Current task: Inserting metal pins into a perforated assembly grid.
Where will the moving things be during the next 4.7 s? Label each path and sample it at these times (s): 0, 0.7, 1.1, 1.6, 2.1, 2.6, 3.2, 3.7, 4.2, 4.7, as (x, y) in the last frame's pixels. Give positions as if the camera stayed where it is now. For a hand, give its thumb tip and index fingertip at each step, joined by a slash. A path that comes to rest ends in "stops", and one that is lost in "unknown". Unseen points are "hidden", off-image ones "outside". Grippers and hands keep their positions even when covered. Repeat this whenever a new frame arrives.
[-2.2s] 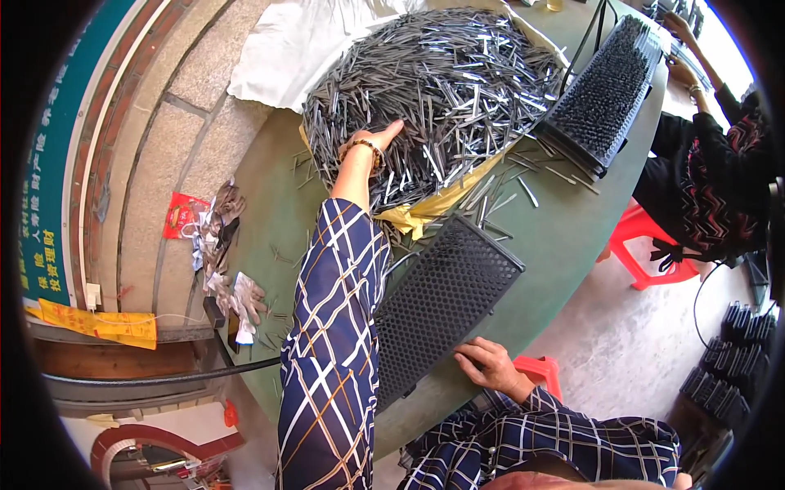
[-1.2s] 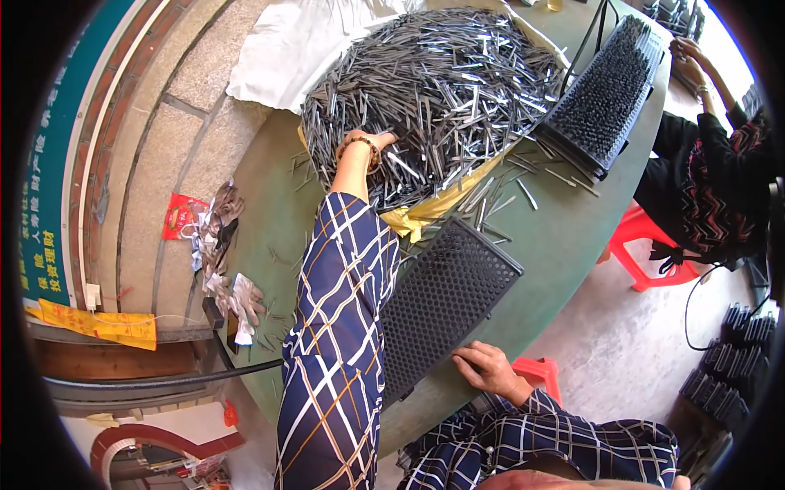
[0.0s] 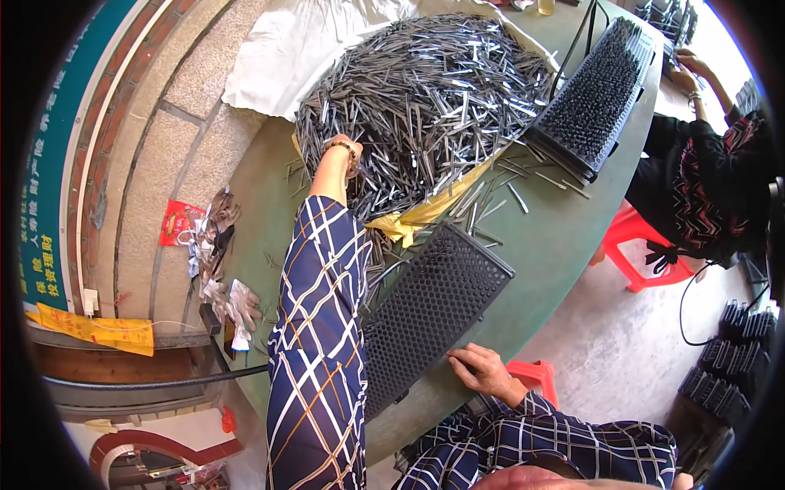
bundle of metal pins: (356, 159) (321, 172) (329, 185) (321, 218) (314, 236) (316, 235) (308, 231) (287, 233) (291, 223) (297, 227)
left hand: (347, 153)/(336, 156) (320, 163)/(326, 168) (347, 179)/(357, 175) (349, 217)/(345, 210) (338, 228)/(339, 229) (333, 222)/(337, 227) (330, 218)/(331, 227) (274, 207)/(277, 212) (290, 203)/(287, 206) (293, 211)/(291, 212)
right hand: (451, 364)/(448, 358) (458, 348)/(454, 337) (328, 158)/(341, 174) (292, 197)/(304, 204) (282, 220)/(288, 221) (281, 219)/(282, 212) (273, 201)/(282, 201) (314, 196)/(316, 206) (323, 200)/(301, 203) (316, 199)/(304, 209)

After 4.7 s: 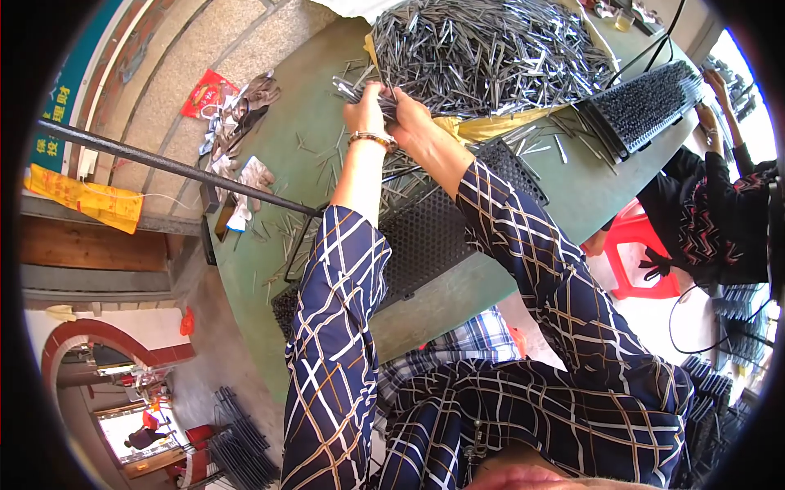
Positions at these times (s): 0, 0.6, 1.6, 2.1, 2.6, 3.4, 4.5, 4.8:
bundle of metal pins: (372, 100) (364, 108) (395, 98) (401, 109) (388, 107) (397, 141) (383, 357) (387, 347)
single metal pin: hidden hidden hidden hidden hidden hidden (411, 301) (349, 284)
left hand: (380, 81)/(375, 83) (366, 78)/(367, 86) (404, 84)/(401, 83) (373, 91)/(379, 95) (356, 93)/(365, 93) (379, 109)/(388, 118) (379, 341)/(387, 334) (387, 340)/(395, 328)
right hand: (397, 86)/(381, 91) (393, 86)/(377, 89) (411, 85)/(395, 84) (421, 86)/(402, 89) (407, 98)/(405, 97) (443, 193)/(434, 185) (423, 281)/(417, 274) (357, 288)/(351, 281)

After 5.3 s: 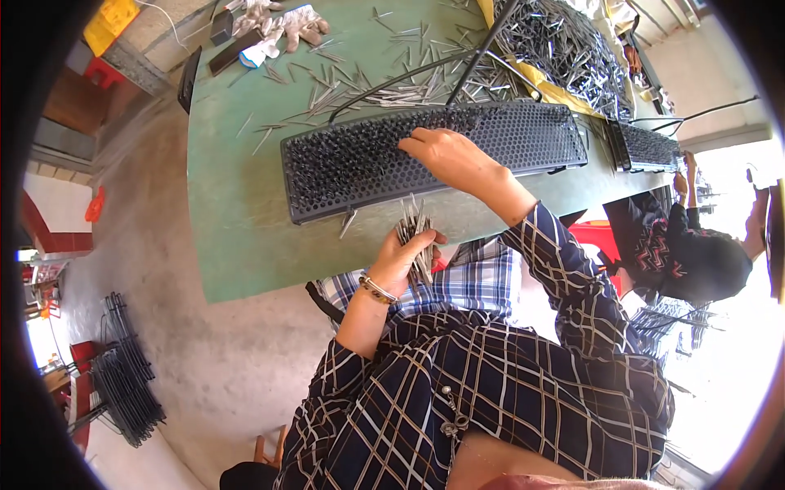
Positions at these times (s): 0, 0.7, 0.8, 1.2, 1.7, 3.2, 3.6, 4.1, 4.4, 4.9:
bundle of metal pins: (416, 243) (414, 250) (412, 251) (406, 247) stops
single metal pin: hidden (414, 198) (417, 173) (393, 148) hidden hidden hidden hidden hidden hidden
single metal pin: hidden hidden hidden hidden (396, 208) (420, 159) hidden hidden hidden hidden
few metal pins: hidden hidden hidden hidden hidden hidden (410, 207) (394, 161) (402, 157) (402, 168)
left hand: (432, 233)/(432, 230) (428, 239)/(429, 235) (425, 237)/(427, 236) (419, 231)/(422, 231) (420, 231)/(416, 224) stops
right hand: (421, 154)/(409, 144) (412, 182)/(408, 182) (416, 162)/(410, 159) (399, 148)/(396, 138) (403, 194)/(405, 190) (408, 159)/(405, 148) (408, 195)/(408, 197) (401, 152)/(399, 141) (398, 163)/(394, 151) (394, 164)/(387, 155)

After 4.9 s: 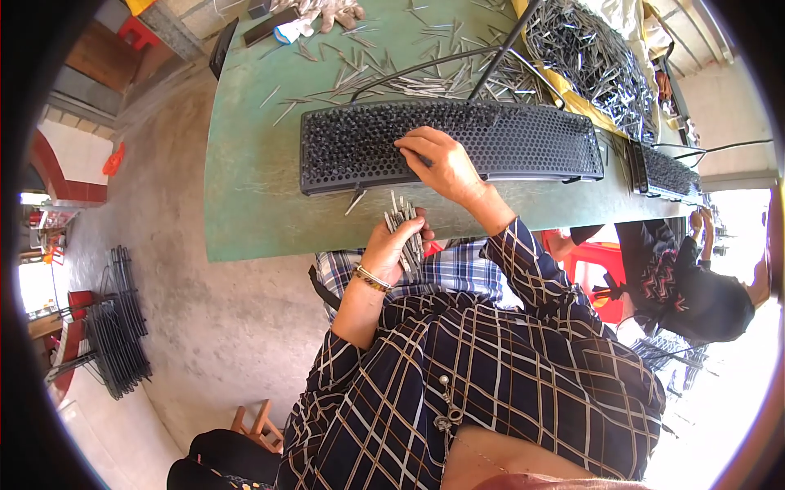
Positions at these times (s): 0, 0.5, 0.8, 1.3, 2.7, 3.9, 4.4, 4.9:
few metal pins: hidden hidden hidden (398, 203) (410, 150) (399, 153) (417, 157) (402, 156)
right hand: (407, 151)/(401, 141) (413, 152)/(407, 141) (416, 153)/(410, 142) (406, 200)/(408, 198) (409, 154)/(405, 138) (406, 160)/(401, 145) (415, 158)/(415, 148) (408, 159)/(405, 149)

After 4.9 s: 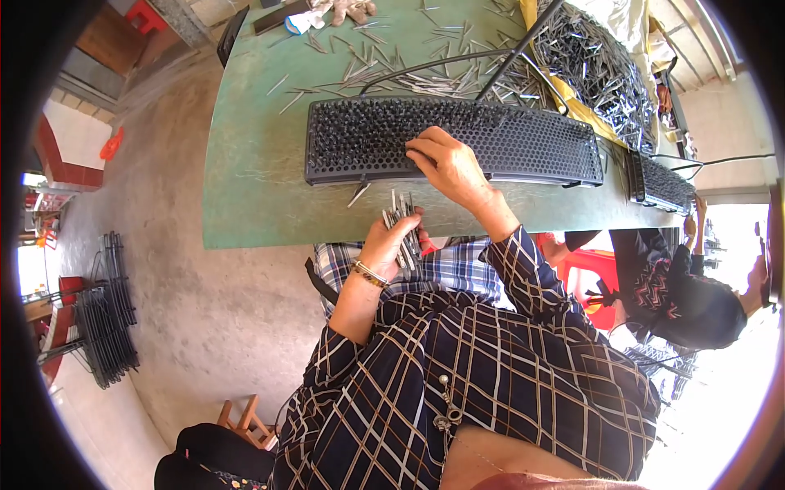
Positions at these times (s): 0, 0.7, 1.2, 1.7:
bundle of metal pins: (402, 230) (337, 197) (340, 204) (342, 210)
left hand: (417, 216)/(421, 213) (354, 190)/(350, 183) (348, 195)/(339, 190) (345, 194)/(347, 191)
right hand: (416, 154)/(414, 144) (422, 152)/(421, 144) (419, 157)/(417, 146) (432, 147)/(428, 138)

